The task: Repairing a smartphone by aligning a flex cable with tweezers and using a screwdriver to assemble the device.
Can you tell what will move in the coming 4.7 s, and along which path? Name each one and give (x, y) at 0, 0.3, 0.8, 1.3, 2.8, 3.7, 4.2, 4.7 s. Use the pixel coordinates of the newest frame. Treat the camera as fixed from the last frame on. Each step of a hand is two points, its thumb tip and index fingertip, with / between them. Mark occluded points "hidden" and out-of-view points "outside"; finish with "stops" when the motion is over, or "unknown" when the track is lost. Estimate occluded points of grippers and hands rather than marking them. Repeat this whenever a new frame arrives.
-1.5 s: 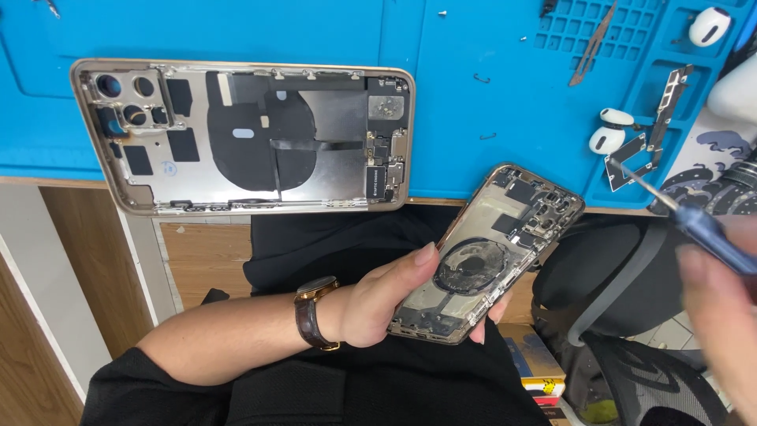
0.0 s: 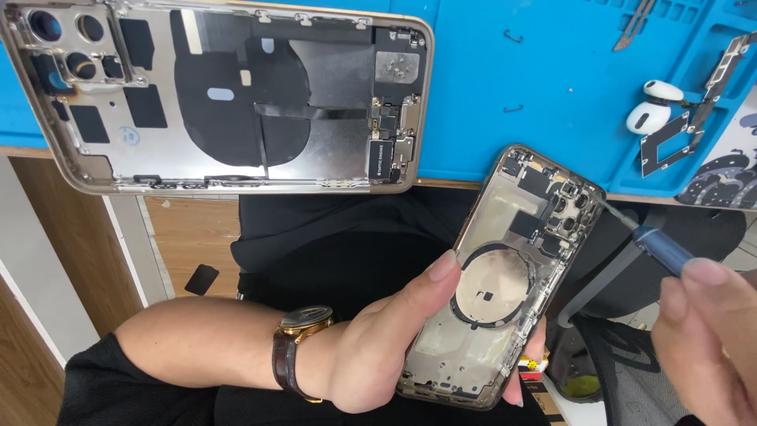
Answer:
gold phone housing with cracked back: (503, 278) (502, 281) (487, 263) (508, 273) (488, 289) (472, 285) (473, 274) (453, 264)
blue-handled precision screwdriver: (665, 248) (644, 247) (643, 258) (642, 270) hidden (671, 212) (649, 228) (642, 176)
left hand: (449, 254)/(534, 339) (450, 249)/(534, 347) (437, 264)/(512, 287) (477, 315)/(528, 240) (459, 365)/(475, 207) (433, 365)/(469, 207) (428, 349)/(460, 205) (405, 336)/(448, 216)
right hand: (664, 356)/(654, 281) (653, 294)/(656, 344) unknown

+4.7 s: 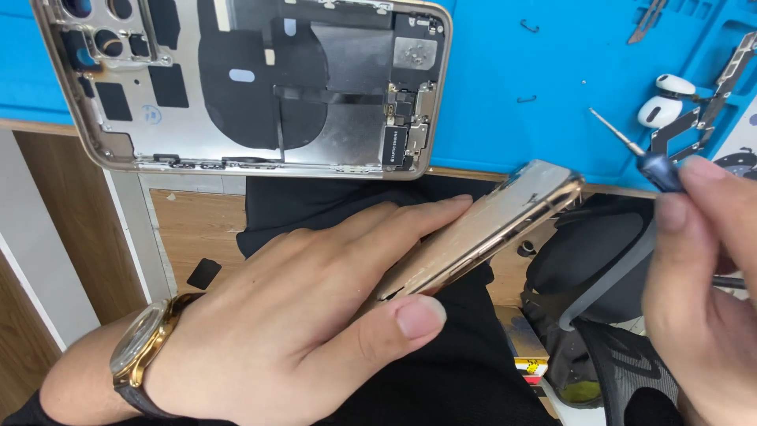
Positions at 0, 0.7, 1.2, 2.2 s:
gold phone housing with cracked back: (475, 239) (486, 243) (488, 253) outside
blue-handled precision screwdriver: (658, 169) (631, 196) (652, 218) outside
left hand: (432, 302)/(468, 197) (443, 311)/(474, 197) (457, 323)/(473, 185) outside
right hand: (664, 206)/(690, 165) (652, 218)/(633, 118) (661, 283)/(670, 224) outside

